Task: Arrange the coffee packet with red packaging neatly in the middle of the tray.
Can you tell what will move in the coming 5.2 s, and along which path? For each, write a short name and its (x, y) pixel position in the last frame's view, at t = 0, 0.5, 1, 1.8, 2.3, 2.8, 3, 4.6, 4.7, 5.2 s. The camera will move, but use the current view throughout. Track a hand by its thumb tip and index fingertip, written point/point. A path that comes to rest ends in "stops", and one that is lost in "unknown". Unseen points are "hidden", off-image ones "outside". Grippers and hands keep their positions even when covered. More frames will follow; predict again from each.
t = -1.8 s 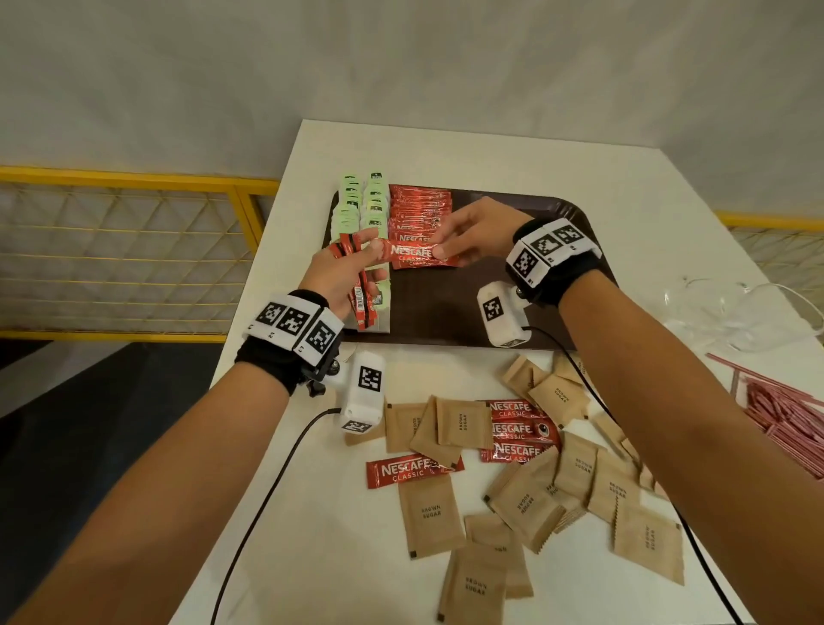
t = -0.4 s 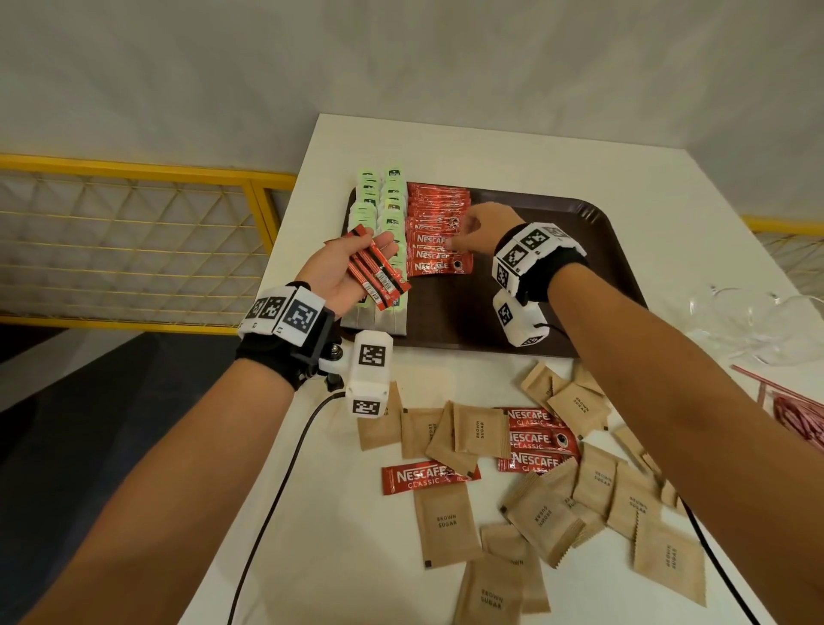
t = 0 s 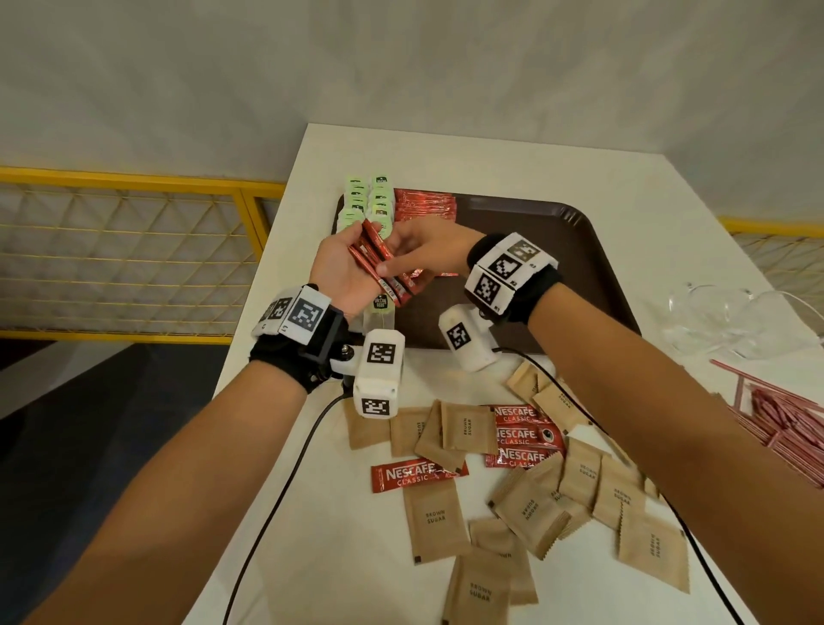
bunch of red Nescafe packets: (382, 267) (415, 265) (418, 255) (437, 213) (437, 247) (438, 273) (436, 273) (443, 271) (439, 272) (428, 271)
left hand: (367, 224)/(394, 215) (404, 231)/(410, 223) (406, 231)/(401, 225) (431, 215)/(436, 199) (437, 245)/(451, 235) (426, 271)/(432, 263) (431, 265)/(432, 258) (425, 266)/(423, 261) (429, 268)/(427, 259) (400, 225)/(394, 217)
right hand: (377, 271)/(384, 264) (409, 254)/(415, 250) (422, 220)/(418, 246) (439, 219)/(431, 204) (465, 269)/(466, 255) (451, 293)/(458, 282) (449, 294)/(454, 284) (465, 291)/(466, 282) (458, 287)/(460, 278) (448, 284)/(456, 273)

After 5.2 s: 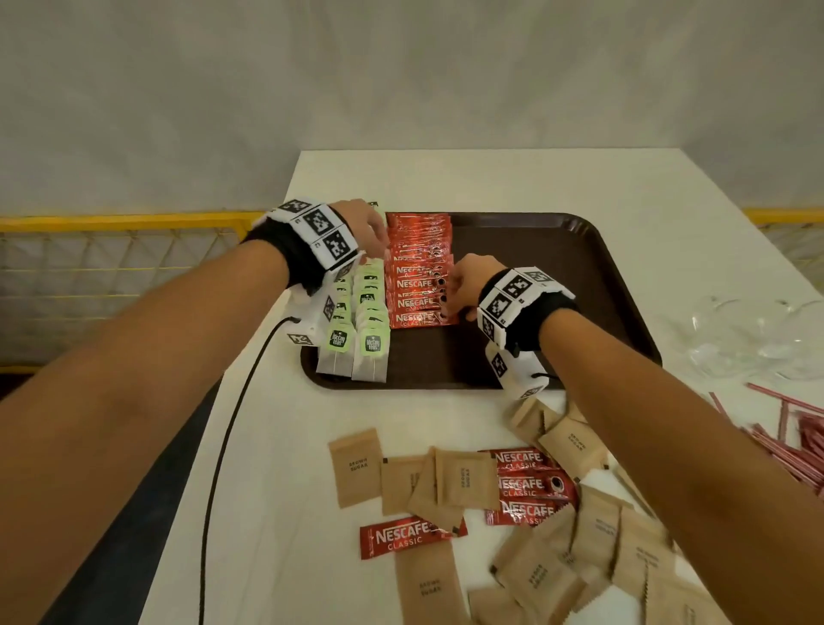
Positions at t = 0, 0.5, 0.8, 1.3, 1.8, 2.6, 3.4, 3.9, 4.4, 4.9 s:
red Nescafe coffee packet: (412, 532) (412, 532) (412, 532) (412, 532) (412, 532) (412, 532) (412, 532) (419, 531) (403, 494) (382, 426)
bunch of red Nescafe packets: (528, 487) (528, 487) (528, 487) (528, 487) (528, 487) (528, 487) (528, 487) (515, 483) (517, 453) (503, 462)
brown sugar packet: (431, 494) (431, 494) (431, 494) (431, 494) (431, 494) (431, 494) (431, 494) (431, 494) (449, 449) (439, 463)
left hand: (388, 255)/(382, 247) (318, 316)/(310, 296) (317, 319)/(314, 301) (314, 320)/(320, 304) (314, 321)/(321, 305) (314, 321)/(321, 304) (314, 268)/(305, 239) (421, 564)/(429, 497) (422, 496)/(435, 446) (434, 399)/(434, 410)
right hand: (443, 314)/(453, 300) (423, 318)/(426, 293) (422, 324)/(418, 308) (424, 334)/(424, 321) (429, 327)/(429, 316) (417, 299)/(414, 288) (433, 308)/(438, 296) (504, 522)/(499, 447) (501, 451)/(510, 428) (505, 478)/(495, 436)

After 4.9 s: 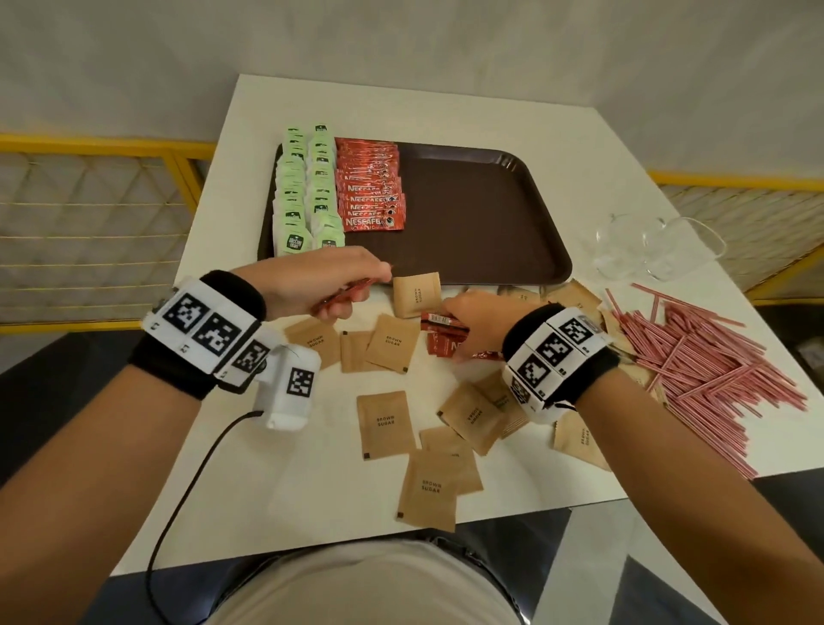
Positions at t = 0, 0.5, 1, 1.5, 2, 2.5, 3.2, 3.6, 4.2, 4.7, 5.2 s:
red Nescafe coffee packet: (342, 296) (364, 256) (365, 260) (334, 247) (297, 221) (279, 239) (281, 241) (309, 238) (285, 239) (295, 238) (299, 230)
bunch of red Nescafe packets: (447, 334) (422, 235) (388, 248) (388, 227) (379, 193) (379, 222) (373, 218) stops
left hand: (389, 268)/(389, 284) (386, 220)/(410, 224) (385, 221)/(402, 213) (350, 192)/(360, 203) (318, 178)/(324, 180) (294, 189)/(303, 197) (301, 193)/(308, 197) (344, 204)/(339, 196) (309, 195)/(314, 201) (316, 196)/(320, 202) (312, 193)/(324, 192)
right hand: (448, 351)/(440, 323) (410, 216)/(395, 216) (377, 214)/(376, 241) (366, 218)/(364, 220) (373, 207)/(376, 209) (378, 231)/(386, 218) (358, 184)/(374, 208) (366, 220)/(339, 209) (413, 233)/(412, 222) (394, 235)/(402, 214) (369, 199)/(389, 197)

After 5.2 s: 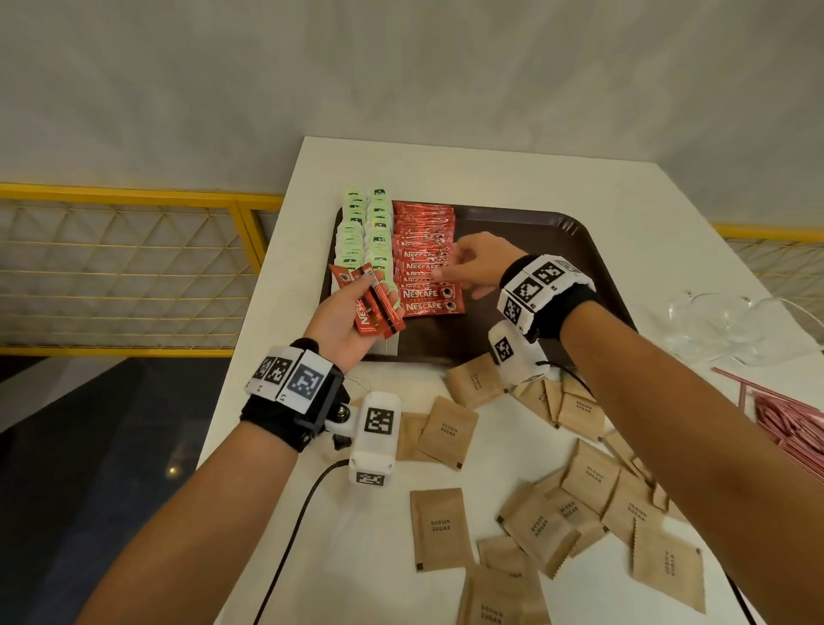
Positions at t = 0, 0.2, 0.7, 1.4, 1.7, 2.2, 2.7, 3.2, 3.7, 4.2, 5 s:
red Nescafe coffee packet: (357, 300) (369, 288) (369, 306) (340, 310) (355, 303) (387, 305) (445, 336) (442, 321) (438, 319) (441, 313) (432, 321)
left hand: (374, 272)/(386, 270) (380, 258)/(403, 247) (404, 283)/(399, 264) (357, 270)/(373, 280) (336, 270)/(382, 282) (402, 280)/(410, 285) (423, 289)/(421, 276) (435, 320)/(430, 306) (430, 317)/(430, 296) (426, 311)/(438, 275) (350, 256)/(341, 225)
right hand: (429, 274)/(449, 271) (384, 307)/(399, 298) (418, 308)/(432, 298) (459, 313)/(456, 308) (449, 308)/(456, 300) (450, 278)/(441, 260) (473, 320)/(470, 314) (462, 323)/(464, 313) (464, 328)/(465, 309) (469, 316)/(465, 308) (415, 281)/(432, 240)

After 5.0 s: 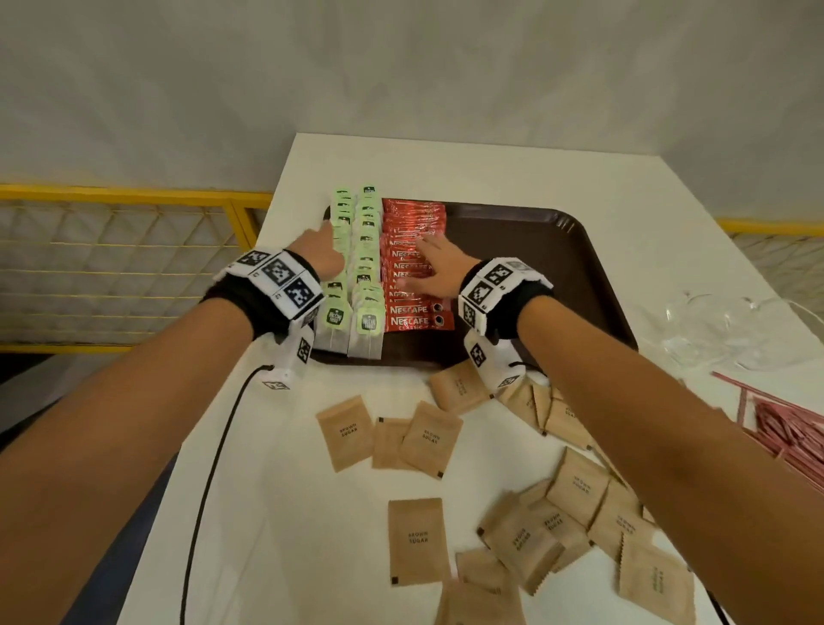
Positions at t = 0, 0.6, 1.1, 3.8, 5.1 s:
left hand: (335, 256)/(326, 224) (319, 276)/(305, 250) (317, 283)/(301, 256) (311, 254)/(321, 243) (333, 345)/(332, 294)
right hand: (401, 282)/(420, 239) (417, 251)/(433, 239) (445, 266)/(448, 265) (438, 229)/(442, 223) (351, 341)/(368, 300)

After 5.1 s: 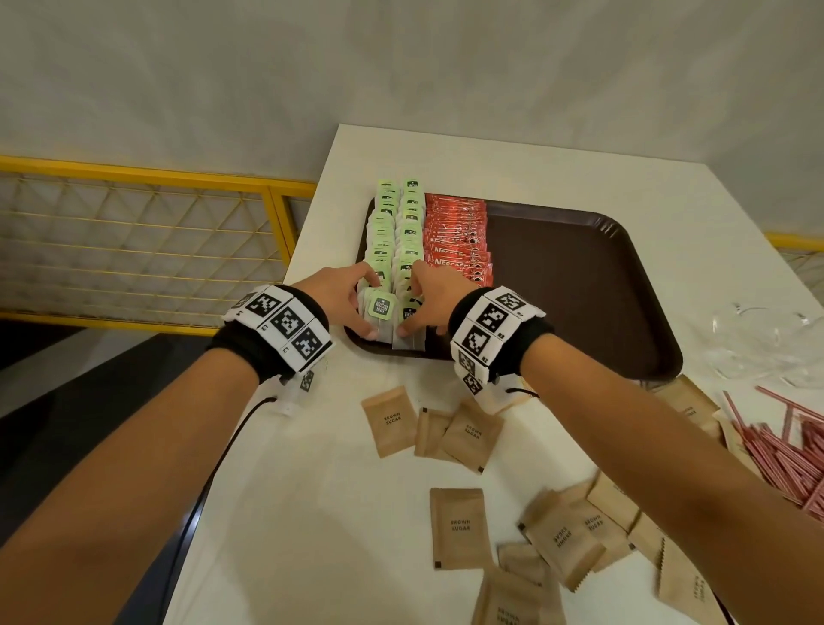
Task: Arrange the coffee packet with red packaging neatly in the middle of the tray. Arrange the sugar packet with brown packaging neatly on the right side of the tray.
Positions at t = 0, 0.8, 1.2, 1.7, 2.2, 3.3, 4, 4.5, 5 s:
brown sugar packet: (391, 420) (391, 420) (391, 420) (391, 420) (391, 420) (394, 421) (498, 282) (509, 199) (506, 200)
brown sugar packet: (505, 397) (505, 397) (505, 397) (505, 397) (505, 397) (500, 382) (546, 285) (537, 204) (527, 211)
left hand: (378, 335)/(377, 285) (385, 307)/(386, 288) (384, 334)/(384, 301) (361, 286)/(349, 270) (360, 292)/(353, 275) (398, 428)/(394, 382) (489, 277)/(509, 256) (498, 189)/(507, 186) (501, 184)/(506, 181)
right hand: (397, 332)/(413, 293) (402, 338)/(420, 299) (402, 334)/(421, 295) (500, 307)/(507, 304) (488, 338)/(499, 311) (508, 395)/(511, 362) (557, 293)/(541, 270) (542, 217)/(540, 208) (531, 215)/(532, 211)

